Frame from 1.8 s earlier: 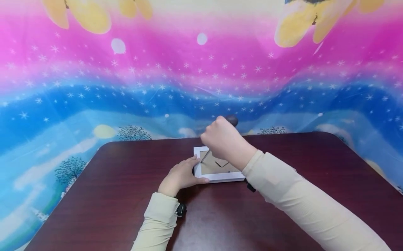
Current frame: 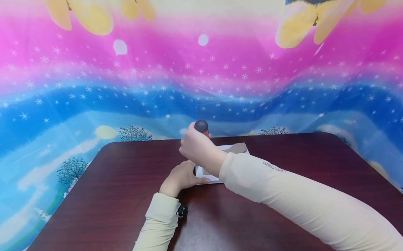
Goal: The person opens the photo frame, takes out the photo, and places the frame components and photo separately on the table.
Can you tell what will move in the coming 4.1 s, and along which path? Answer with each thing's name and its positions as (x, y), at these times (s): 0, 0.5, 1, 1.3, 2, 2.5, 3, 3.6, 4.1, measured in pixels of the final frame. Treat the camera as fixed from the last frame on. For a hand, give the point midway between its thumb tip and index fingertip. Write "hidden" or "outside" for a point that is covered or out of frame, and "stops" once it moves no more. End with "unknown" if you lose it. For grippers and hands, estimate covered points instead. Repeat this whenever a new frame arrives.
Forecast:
white photo frame: (217, 167) (224, 165) stops
orange and black screwdriver: (200, 142) (212, 139) (238, 139) (246, 142) (262, 142) (273, 141) stops
left hand: (210, 171) (208, 170) (208, 170) (208, 170) (208, 170) (207, 169) (207, 169) (209, 174) (212, 181)
right hand: (201, 146) (213, 140) (240, 139) (248, 142) (263, 142) (274, 142) stops

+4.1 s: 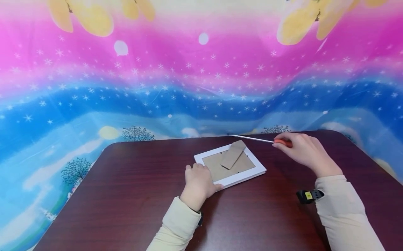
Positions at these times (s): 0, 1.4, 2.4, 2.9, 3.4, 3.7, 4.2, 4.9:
orange and black screwdriver: (276, 142) (275, 144) (273, 145) (272, 145) (271, 146) stops
left hand: (215, 181) (208, 171) (217, 183) (218, 178) (219, 179) (220, 181) (221, 182) (225, 184)
right hand: (277, 143) (275, 145) (273, 146) (272, 147) (271, 147) stops

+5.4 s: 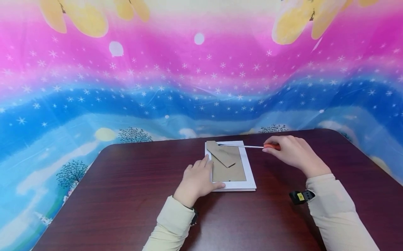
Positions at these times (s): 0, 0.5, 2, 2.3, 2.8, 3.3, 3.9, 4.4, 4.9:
orange and black screwdriver: (266, 147) (265, 147) (262, 155) (261, 156) (259, 152) (251, 143) (240, 136) (226, 135) (230, 134)
right hand: (266, 149) (265, 149) (263, 156) (261, 157) (259, 152) (253, 143) (243, 135) (225, 138) (233, 135)

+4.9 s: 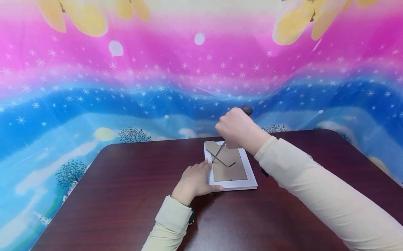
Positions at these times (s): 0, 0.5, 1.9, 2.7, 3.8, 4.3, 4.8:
orange and black screwdriver: (230, 135) (233, 135) (219, 138) (253, 144) (269, 144) (283, 142) (291, 142)
right hand: (233, 136) (236, 136) (219, 141) (253, 145) (270, 145) (283, 141) (291, 141)

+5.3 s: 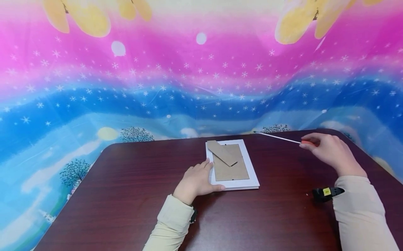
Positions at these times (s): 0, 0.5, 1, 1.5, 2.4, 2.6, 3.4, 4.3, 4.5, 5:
orange and black screwdriver: (303, 144) (309, 148) (311, 153) (310, 157) stops
right hand: (303, 143) (310, 149) (312, 154) (312, 158) (306, 151) (300, 149) (268, 155) (251, 171) (250, 173) (251, 176)

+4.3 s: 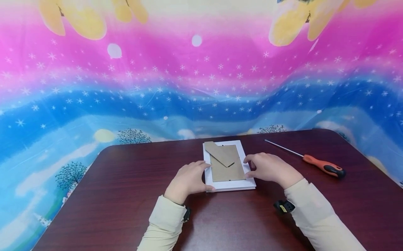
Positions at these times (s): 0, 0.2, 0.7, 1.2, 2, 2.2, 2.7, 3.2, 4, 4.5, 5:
white photo frame: (227, 165) (228, 164) (227, 165) (227, 165) (226, 157) (227, 155) (229, 153) (231, 155) (234, 160) (232, 159) (232, 157)
left hand: (214, 178) (216, 180) (214, 181) (215, 183) (215, 170) (215, 167) (217, 158) (217, 157) (216, 155) (218, 151) (217, 155)
right hand: (247, 171) (246, 173) (248, 176) (245, 182) (242, 170) (243, 169) (247, 157) (254, 155) (254, 156) (251, 150) (247, 149)

